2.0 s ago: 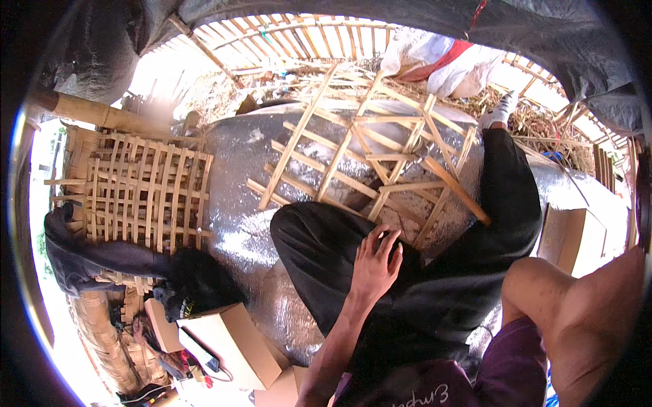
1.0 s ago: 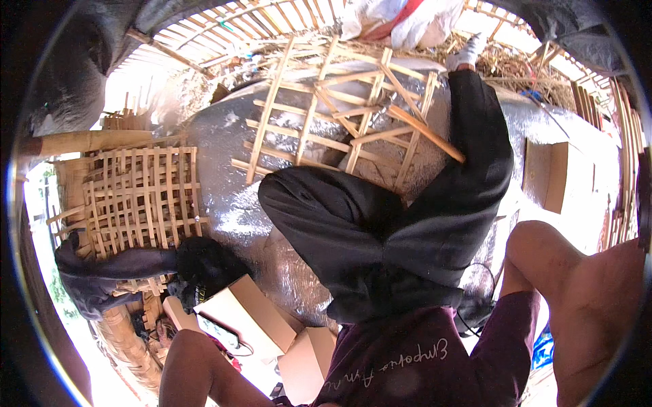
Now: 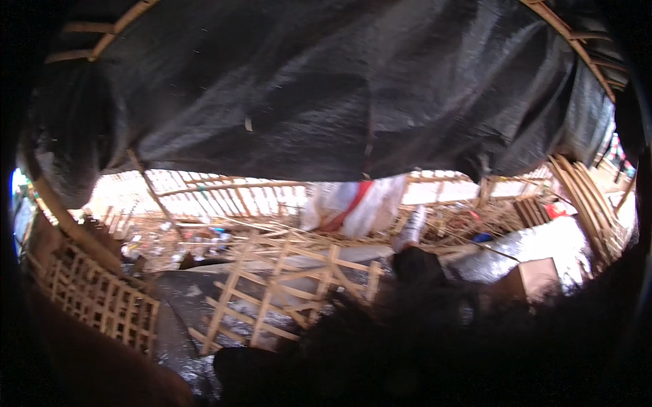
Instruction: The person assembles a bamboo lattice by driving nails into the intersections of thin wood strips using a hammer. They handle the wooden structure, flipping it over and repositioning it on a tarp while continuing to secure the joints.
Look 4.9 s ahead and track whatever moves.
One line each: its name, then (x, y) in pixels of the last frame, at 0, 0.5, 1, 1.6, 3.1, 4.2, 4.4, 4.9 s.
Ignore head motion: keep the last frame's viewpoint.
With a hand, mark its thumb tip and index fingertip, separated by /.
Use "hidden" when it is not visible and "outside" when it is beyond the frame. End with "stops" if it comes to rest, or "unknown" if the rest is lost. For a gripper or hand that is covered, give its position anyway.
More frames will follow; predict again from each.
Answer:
bamboo lattice panel with diagonal braces: (285, 290) (285, 290) (285, 290) (285, 290) (310, 295) (320, 285) (298, 282) (307, 293)
hammer with wooden handle: (370, 299) (370, 299) (370, 299) (353, 300) (397, 276) (496, 346) (488, 349) (507, 345)
left hand: (280, 282)/(269, 257) (256, 286)/(239, 262) (244, 289)/(223, 265) (315, 306)/(300, 287) (317, 308)/(300, 292) (306, 299)/(297, 281) (297, 304)/(288, 290) (296, 291)/(288, 272)
right hand: (415, 193)/(414, 190) (415, 198)/(407, 194) (463, 207)/(468, 190) (378, 313)/(380, 290) (397, 293)/(405, 283) (483, 374)/(493, 368) (476, 379)/(487, 370) (497, 349)/(502, 341)

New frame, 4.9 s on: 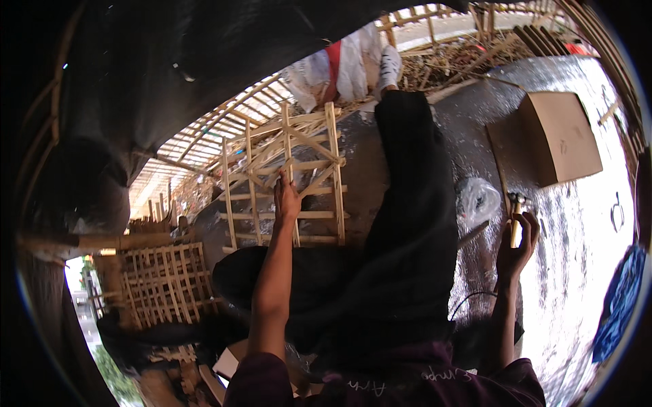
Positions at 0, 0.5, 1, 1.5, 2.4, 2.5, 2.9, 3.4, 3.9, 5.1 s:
bamboo lattice panel with diagonal braces: (281, 183) (187, 147) (194, 152) (135, 245) (181, 216) (179, 213) (189, 198) (195, 195) (176, 202) (178, 217)
hammer with wooden handle: (515, 224) (490, 255) stops
left hand: (293, 182)/(280, 168) (201, 131)/(185, 118) (199, 137)/(195, 111) (165, 200)/(180, 175) (196, 198)/(218, 179) (195, 211)/(218, 187) (233, 282)/(243, 258) (256, 287)/(249, 285) (244, 198)/(243, 188) (253, 169)/(248, 166)
right hand: (510, 227)/(515, 216) (361, 197)/(355, 187) (304, 157)/(296, 139) (211, 162)/(204, 130) (227, 175)/(234, 162) (225, 175)/(235, 161) (225, 161)/(237, 145) (232, 153)/(241, 139) (229, 161)/(237, 142) (238, 158)/(231, 146)

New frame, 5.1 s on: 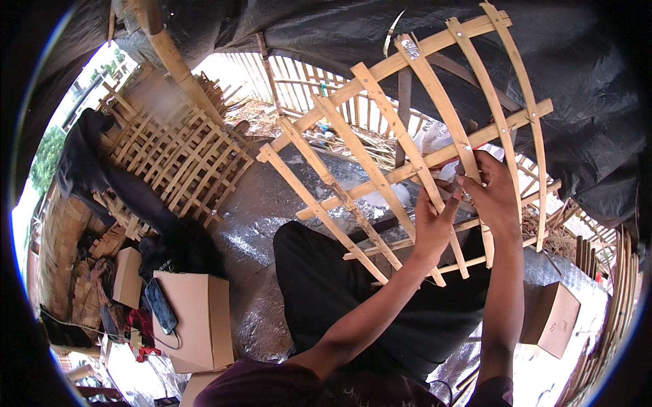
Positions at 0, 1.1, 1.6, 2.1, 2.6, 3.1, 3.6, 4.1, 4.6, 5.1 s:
bamboo lattice panel with diagonal braces: (420, 163) (424, 166) (432, 159) (431, 164) (441, 148) (427, 117) (378, 180) (375, 186) (372, 214) (375, 214)
left hand: (458, 191)/(448, 182) (447, 201)/(447, 187) (449, 207)/(449, 196) (453, 212)/(455, 203) (458, 187)/(459, 179) (414, 127)/(412, 123) (363, 190)/(363, 188) (367, 191)/(369, 187) (367, 213)/(369, 210) (366, 212)/(367, 208)
right hand: (462, 176)/(464, 162) (458, 182)/(462, 179) (473, 164)/(465, 150) (489, 153)/(475, 153) (526, 135)/(506, 149) (482, 144)/(462, 126) (413, 204)/(397, 191) (420, 209)/(394, 195) (417, 221)/(396, 211) (411, 221)/(400, 214)

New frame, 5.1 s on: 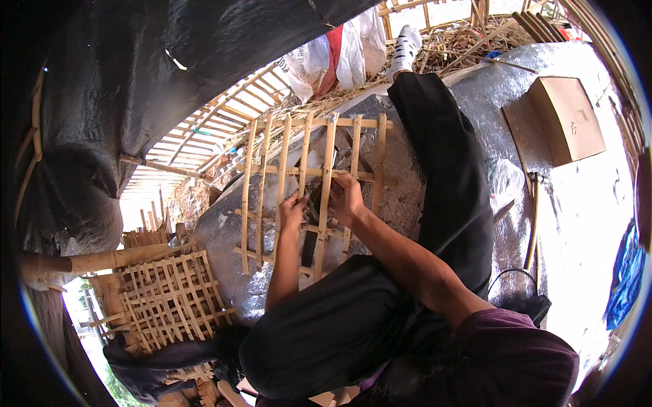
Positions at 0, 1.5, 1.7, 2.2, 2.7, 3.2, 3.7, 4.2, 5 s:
bamboo lattice panel with diagonal braces: (311, 193) (308, 196) (313, 193) (310, 194) (306, 198) (312, 202) (315, 199) (310, 207) (314, 199)
left hand: (306, 196)/(305, 190) (305, 195)/(303, 186) (308, 194)/(307, 185) (304, 193)/(303, 186) (299, 195)/(298, 190) (305, 205)/(304, 200) (312, 200)/(311, 198) (314, 205)/(313, 202) (315, 199)/(315, 196)
right hand: (338, 173)/(326, 174) (333, 166)/(330, 160) (335, 165)/(334, 157) (334, 166)/(333, 151) (330, 168)/(328, 155) (327, 169)/(328, 165) (325, 162)/(326, 149) (331, 165)/(327, 149) (332, 167)/(331, 153)

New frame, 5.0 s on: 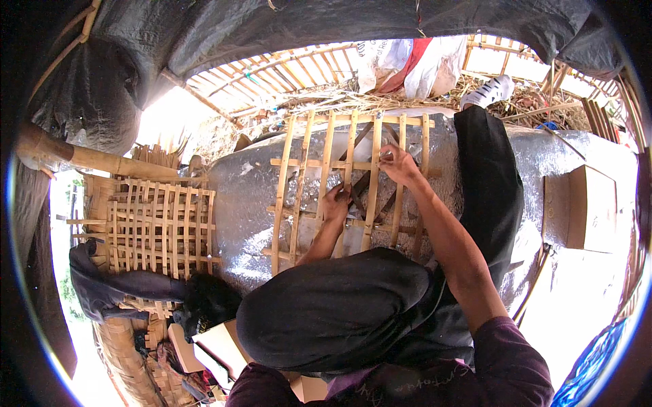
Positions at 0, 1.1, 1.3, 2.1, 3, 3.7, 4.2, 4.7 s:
bamboo lattice panel with diagonal braces: (348, 185) (350, 185) (350, 184) (351, 186) (354, 181) (353, 173) stops
left hand: (350, 185)/(349, 182) (349, 190)/(347, 182) (350, 188)/(348, 180) (350, 188)/(349, 181) (343, 197)/(340, 185) (301, 201)/(301, 192) (356, 178)/(353, 157) (356, 192)/(352, 163)
right hand: (379, 163)/(383, 149) (375, 154)/(380, 147) (379, 154)/(384, 145) (384, 157)/(387, 145) (377, 196)/(374, 175) (378, 194)/(375, 182) (380, 197)/(376, 180) (376, 196)/(374, 192)

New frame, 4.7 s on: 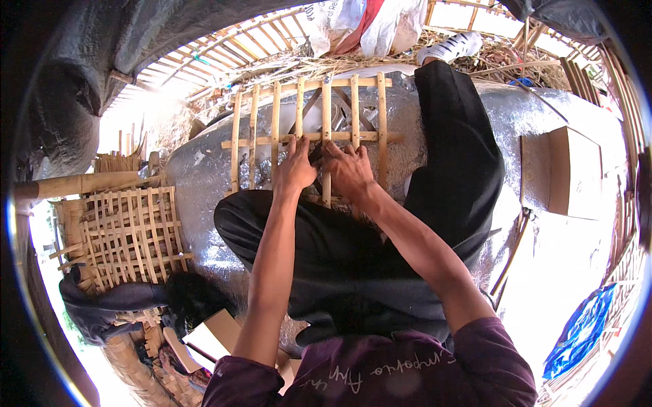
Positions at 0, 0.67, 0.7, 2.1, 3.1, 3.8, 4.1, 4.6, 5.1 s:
hammer with wooden handle: (517, 244) (517, 244) (517, 244) (527, 233) (345, 137) (341, 131) (321, 130) (343, 127) (336, 124)
left hand: (310, 167)/(302, 136) (312, 164)/(301, 137) (312, 165)/(301, 137) (344, 161)/(307, 135) (345, 166)/(310, 137) stops
right hand: (331, 168)/(330, 164) (334, 168)/(329, 156) (333, 167)/(328, 154) (522, 234)/(528, 235) (364, 147)/(364, 134) (355, 145)/(358, 131) (345, 142)/(349, 132) (360, 144)/(365, 132) (342, 141)/(353, 134)

